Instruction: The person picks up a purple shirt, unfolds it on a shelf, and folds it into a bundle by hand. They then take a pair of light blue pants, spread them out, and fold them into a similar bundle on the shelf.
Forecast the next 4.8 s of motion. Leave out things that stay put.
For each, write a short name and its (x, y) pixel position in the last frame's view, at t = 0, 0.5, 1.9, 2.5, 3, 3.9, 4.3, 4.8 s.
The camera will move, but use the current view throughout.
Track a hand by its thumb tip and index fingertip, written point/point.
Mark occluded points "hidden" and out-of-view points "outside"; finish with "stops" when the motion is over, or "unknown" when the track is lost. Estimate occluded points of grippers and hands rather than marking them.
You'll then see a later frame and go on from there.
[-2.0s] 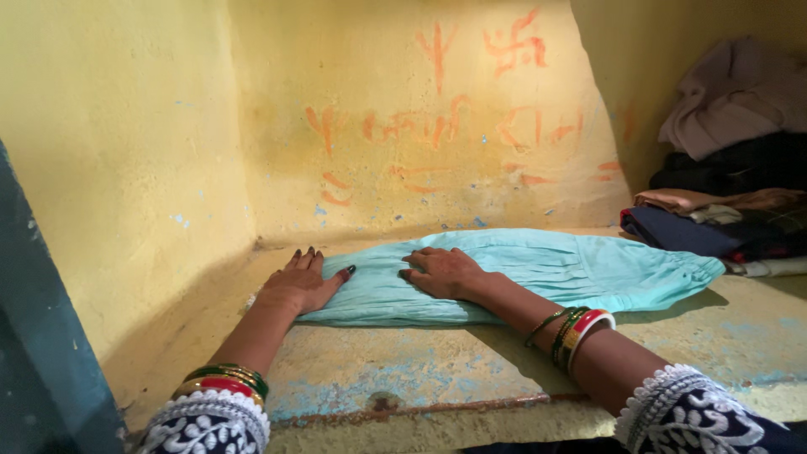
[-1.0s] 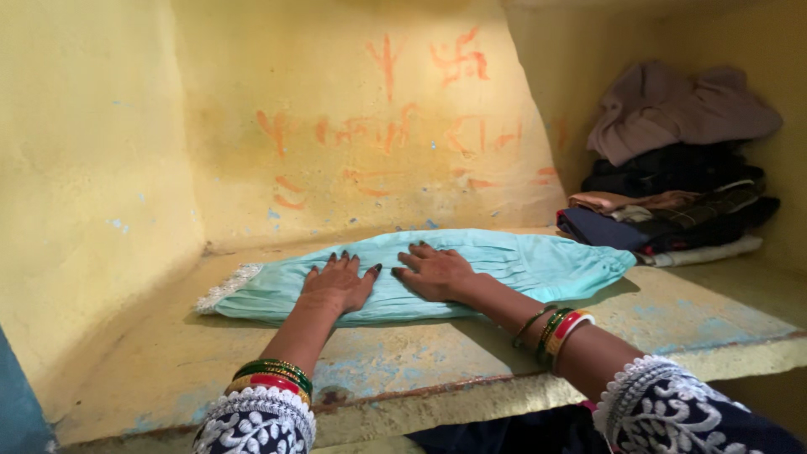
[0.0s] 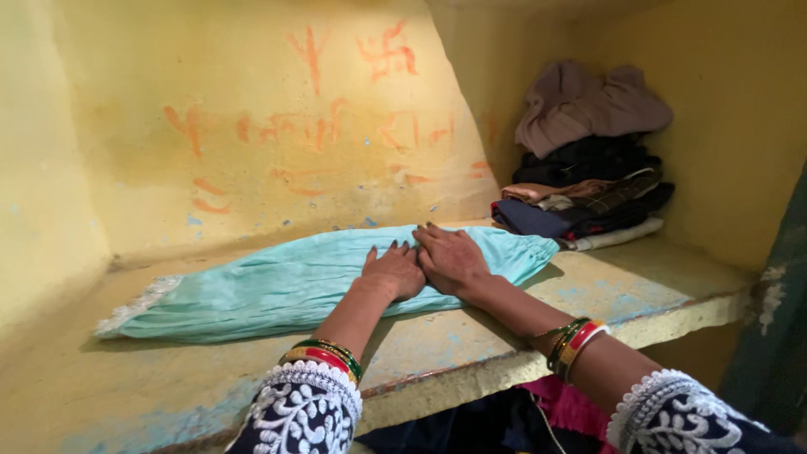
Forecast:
light blue pants: (343, 280) (343, 280) (300, 267) (277, 278) (269, 285) (273, 292) stops
left hand: (422, 267)/(417, 247) (416, 263)/(405, 243) (410, 235)/(402, 228) (330, 207)/(352, 230) (344, 204)/(346, 214) (337, 235)/(328, 240) (335, 233)/(328, 241) (341, 229)/(330, 239)
right hand: (421, 250)/(417, 233) (443, 257)/(452, 236) (444, 182)/(462, 129) (367, 194)/(376, 192) (361, 274)/(362, 248) (367, 248)/(364, 239) (348, 248)/(350, 242) (341, 296)/(341, 263)

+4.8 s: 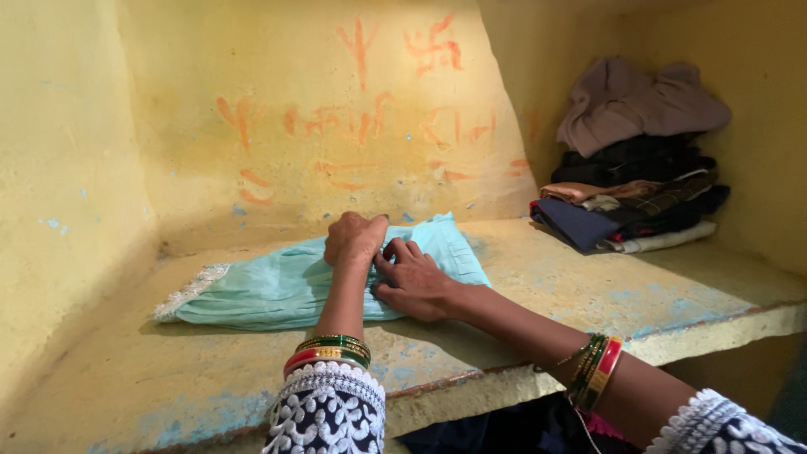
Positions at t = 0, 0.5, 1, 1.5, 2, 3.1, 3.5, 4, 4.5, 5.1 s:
light blue pants: (338, 280) (335, 281) (330, 285) (341, 280) (330, 282) (340, 287) (368, 273) (403, 254) (361, 261) (331, 271)
left hand: (380, 223)/(367, 232) (406, 238)/(398, 248) (374, 270)/(373, 247) (380, 257)/(366, 236) (323, 229)/(322, 235) (343, 258)/(334, 251) (368, 249)/(362, 253) (391, 266)/(410, 256) (252, 206)/(293, 220) (214, 201)/(235, 212)
right hand: (380, 292)/(378, 257) (386, 287)/(376, 276) (428, 252)/(416, 248) (432, 252)/(446, 215) (385, 261)/(386, 249) (426, 272)/(468, 286) (454, 239)/(457, 239) (421, 171)/(426, 149) (325, 205)/(330, 175) (318, 286)/(317, 251)

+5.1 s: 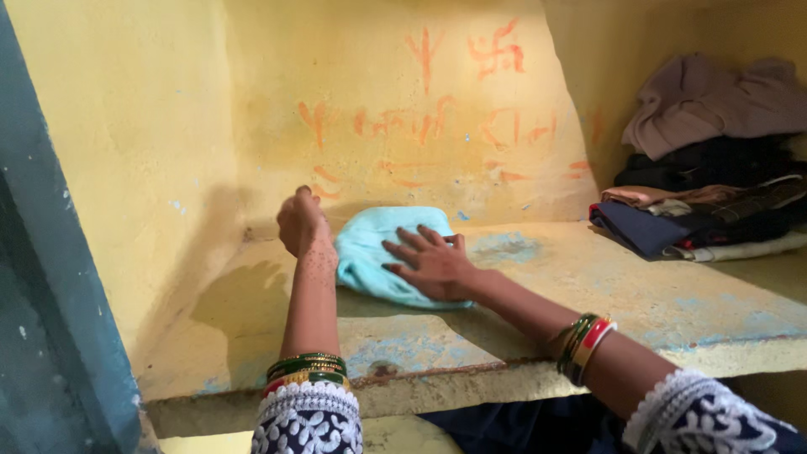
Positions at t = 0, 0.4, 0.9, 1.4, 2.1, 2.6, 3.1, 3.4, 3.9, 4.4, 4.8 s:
light blue pants: (397, 256) (401, 259) (404, 263) (400, 265) (404, 264) (405, 250) (427, 165) (430, 258) (438, 257) (435, 265) (437, 266)
left hand: (305, 190)/(319, 201) (405, 227)/(393, 225) (389, 251)/(380, 230) (390, 249)/(380, 230) (378, 244)/(350, 240) (372, 227)/(346, 227) (369, 217)/(346, 216) (366, 224)/(345, 220) (396, 196)/(388, 198) (437, 255)/(425, 239) (435, 258)/(424, 237)
right hand: (386, 267)/(385, 238) (397, 272)/(394, 258) (399, 255)/(393, 244) (406, 244)/(414, 233) (422, 241)/(442, 252) (420, 235)/(418, 199) (451, 186)/(426, 155) (469, 288)/(414, 261) (441, 223)/(441, 220) (443, 266)/(436, 249) (443, 247)/(432, 241)

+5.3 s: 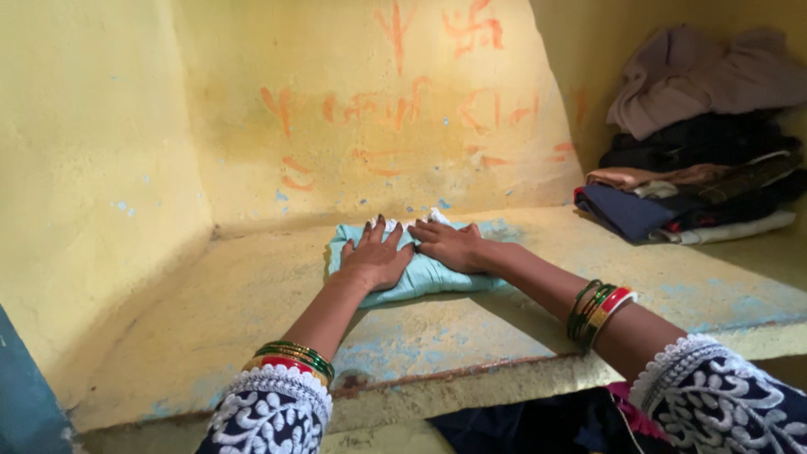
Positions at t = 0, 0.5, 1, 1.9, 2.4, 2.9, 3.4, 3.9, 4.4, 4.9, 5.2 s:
light blue pants: (416, 261) (420, 259) (418, 259) (420, 257) (446, 227) (593, 153) (738, 74) (719, 63) (735, 76) (728, 93) (732, 90)
left hand: (411, 248)/(397, 223) (405, 237)/(385, 214) (354, 227)/(324, 247) (383, 240)/(347, 232) (406, 210)/(369, 191) (551, 131)/(511, 109) (677, 63)/(647, 37) (662, 65)/(644, 47) (708, 69)/(698, 32) (701, 90)/(677, 81) (692, 94)/(676, 70)
right hand: (421, 250)/(413, 230) (418, 237)/(429, 215) (450, 226)/(490, 224) (452, 233)/(469, 224) (483, 200)/(492, 181) (643, 124)/(662, 102) (790, 38)/outside (764, 27)/(791, 0) (717, 63)/(712, 34) (712, 79)/(700, 74) (724, 74)/(721, 63)

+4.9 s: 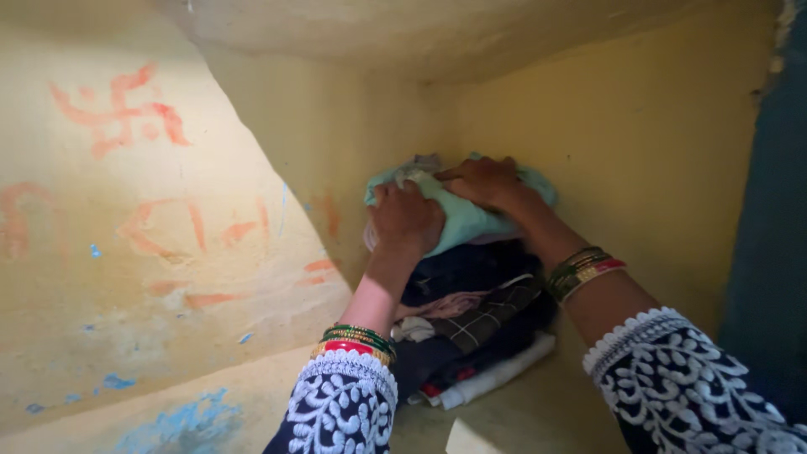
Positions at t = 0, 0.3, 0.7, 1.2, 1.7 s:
light blue pants: (456, 206) (458, 204) (470, 196) (422, 193) (422, 193)
left hand: (431, 203)/(410, 190) (424, 206)/(407, 178) (384, 209)/(357, 155) (92, 295)/(44, 185) unknown
right hand: (447, 187)/(439, 180) (453, 183)/(452, 171) (407, 186)/(413, 179) (144, 274)/(161, 213) outside

